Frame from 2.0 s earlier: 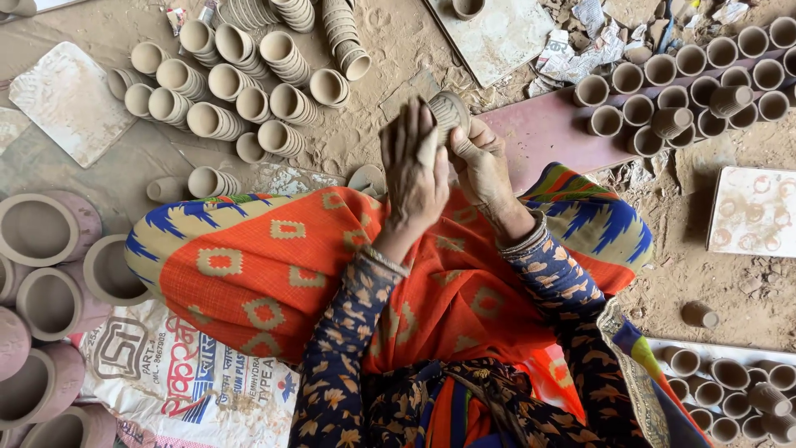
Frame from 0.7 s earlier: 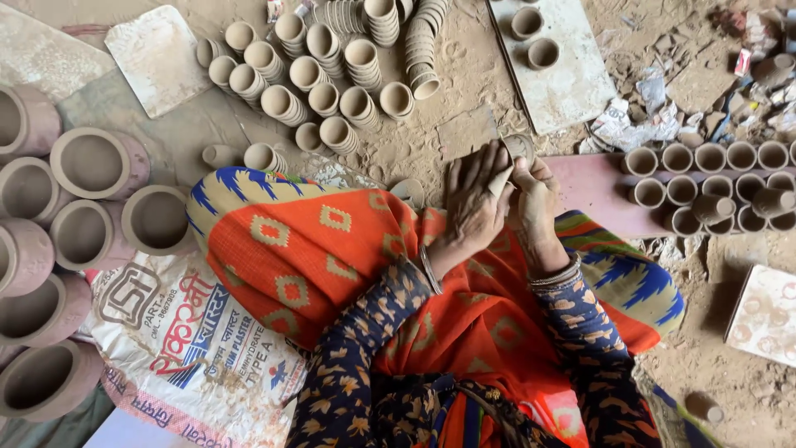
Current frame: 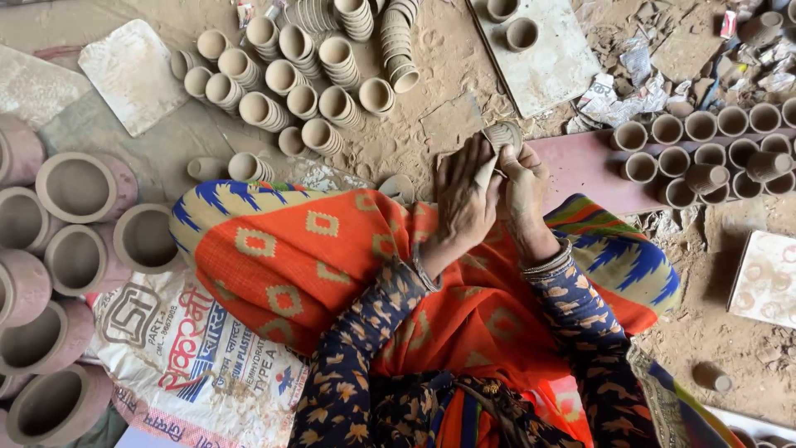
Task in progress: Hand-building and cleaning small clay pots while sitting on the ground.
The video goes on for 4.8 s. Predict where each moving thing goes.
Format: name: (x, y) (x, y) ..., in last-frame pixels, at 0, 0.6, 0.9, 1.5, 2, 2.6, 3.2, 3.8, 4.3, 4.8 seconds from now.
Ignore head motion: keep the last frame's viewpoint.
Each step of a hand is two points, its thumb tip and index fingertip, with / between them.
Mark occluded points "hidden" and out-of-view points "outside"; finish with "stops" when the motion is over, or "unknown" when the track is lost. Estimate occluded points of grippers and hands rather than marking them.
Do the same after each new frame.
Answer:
small ribbed clay cup: (502, 138) (481, 139) (482, 137) (484, 136) (490, 135) (486, 144) (476, 137) (489, 128) (513, 126) (519, 131)
dusty sandpaper piece: (485, 171) (447, 117) (410, 139) (448, 136) (452, 127) (470, 155) hidden hidden (516, 78) (523, 151)
left hand: (496, 171)/(490, 136) (442, 112)/(452, 92) (392, 129)/(401, 112) (434, 136)/(459, 101) (449, 153)/(457, 106) (482, 150)/(475, 106) (473, 91)/(472, 53) (496, 93)/(497, 56) (498, 66)/(530, 53) (534, 147)/(543, 99)
right hand: (507, 144)/(497, 144) (501, 141)/(487, 133) (518, 138)/(496, 124) (495, 157)/(487, 124) (492, 165)/(490, 138) (477, 161)/(475, 158) (473, 157)/(473, 148) (481, 149)/(483, 144) (513, 158)/(516, 128) (516, 152)/(515, 137)

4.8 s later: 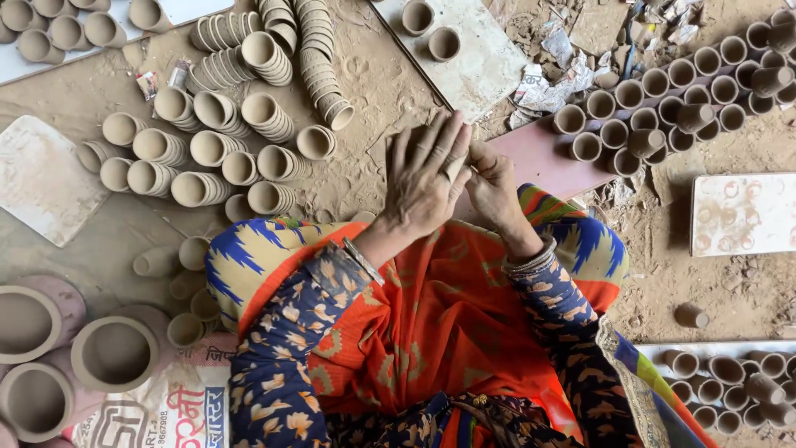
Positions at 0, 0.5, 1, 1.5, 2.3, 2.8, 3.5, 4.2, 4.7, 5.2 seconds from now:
small ribbed clay cup: (447, 144) (454, 146) (447, 135) (468, 142) (447, 150) (435, 154) (457, 169) (443, 152) (449, 169) hidden
dusty sandpaper piece: (455, 164) (433, 125) (421, 131) (456, 165) (444, 160) (419, 114) (428, 141) (426, 116) (431, 134) (444, 154)
left hand: (464, 159)/(459, 112) (455, 139)/(449, 98) (412, 108)/(440, 96) (466, 157)/(454, 103) (455, 143)/(449, 100) (406, 108)/(425, 74) (447, 135)/(444, 95) (406, 110)/(428, 78) (442, 136)/(445, 97) (451, 148)/(450, 107)
right hand: (452, 163)/(447, 149) (446, 159)/(444, 139) (449, 162)/(447, 141) (455, 163)/(452, 151) (440, 175)/(438, 168) (438, 185)/(435, 169) (440, 181)/(443, 175) (446, 179)/(444, 162) (435, 183)/(433, 171) (445, 168)/(441, 160)

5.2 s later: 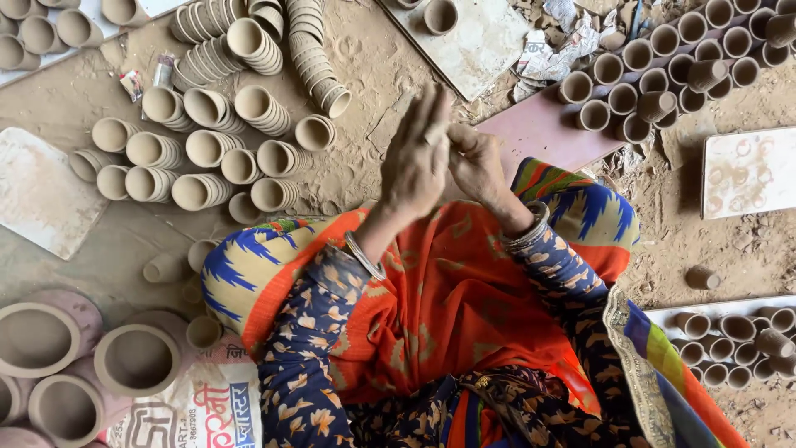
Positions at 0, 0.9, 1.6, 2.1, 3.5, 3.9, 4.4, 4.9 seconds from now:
small ribbed clay cup: hidden hidden (455, 111) (461, 104) (472, 111) (460, 121) (452, 117) (461, 109)
dusty sandpaper piece: (433, 133) (428, 130) (403, 98) (408, 126) (437, 120) (432, 117) (395, 95) (413, 126)
left hand: (440, 127)/(436, 83) (437, 127)/(433, 84) (385, 111)/(402, 61) (463, 144)/(458, 103) (469, 141)/(466, 102) (447, 118)/(445, 83) (396, 115)/(402, 70) (467, 147)/(462, 108)
right hand: (436, 148)/(432, 139) (435, 150)/(430, 135) (484, 127)/(463, 96) (476, 115)/(462, 101) (476, 116)/(468, 114) (470, 122)/(459, 112) (487, 120)/(463, 101) (472, 118)/(461, 110)

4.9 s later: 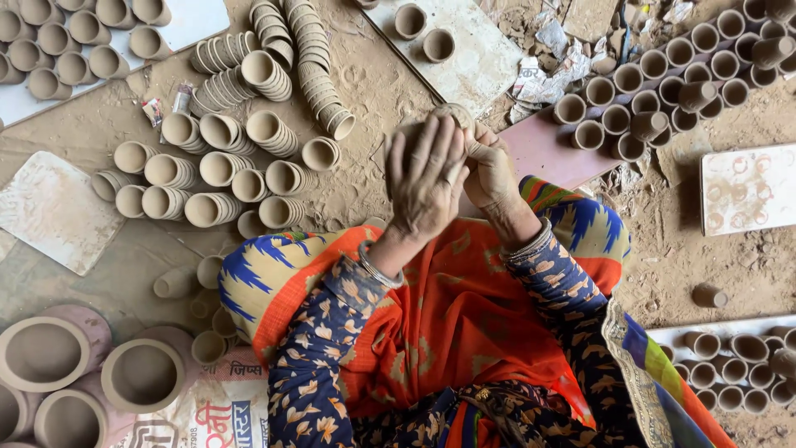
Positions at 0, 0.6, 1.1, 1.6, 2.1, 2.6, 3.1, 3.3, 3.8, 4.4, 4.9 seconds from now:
small ribbed clay cup: (455, 123) (437, 133) (416, 153) (415, 174) (441, 149) (455, 139) (464, 163) stops
dusty sandpaper piece: (408, 141) (404, 124) (408, 111) (416, 117) (379, 113) (404, 129) (425, 177) (439, 211) (437, 204) hidden hidden
left hand: (462, 158)/(455, 121) (385, 117)/(419, 89) (377, 108)/(412, 101) (385, 105)/(430, 105) (372, 117)/(384, 90) (405, 144)/(411, 112) (464, 184)/(465, 167) (460, 177)/(470, 166) (458, 183)/(468, 172) (461, 180)/(468, 169) (457, 179)/(464, 176)
right hand: (466, 131)/(455, 124) (451, 157)/(444, 142) (428, 176)/(427, 152) (419, 196)/(424, 137) (432, 182)/(456, 115) (458, 167)/(462, 118) (483, 138)/(450, 144) (479, 152)/(454, 145) (472, 136)/(451, 149) stops

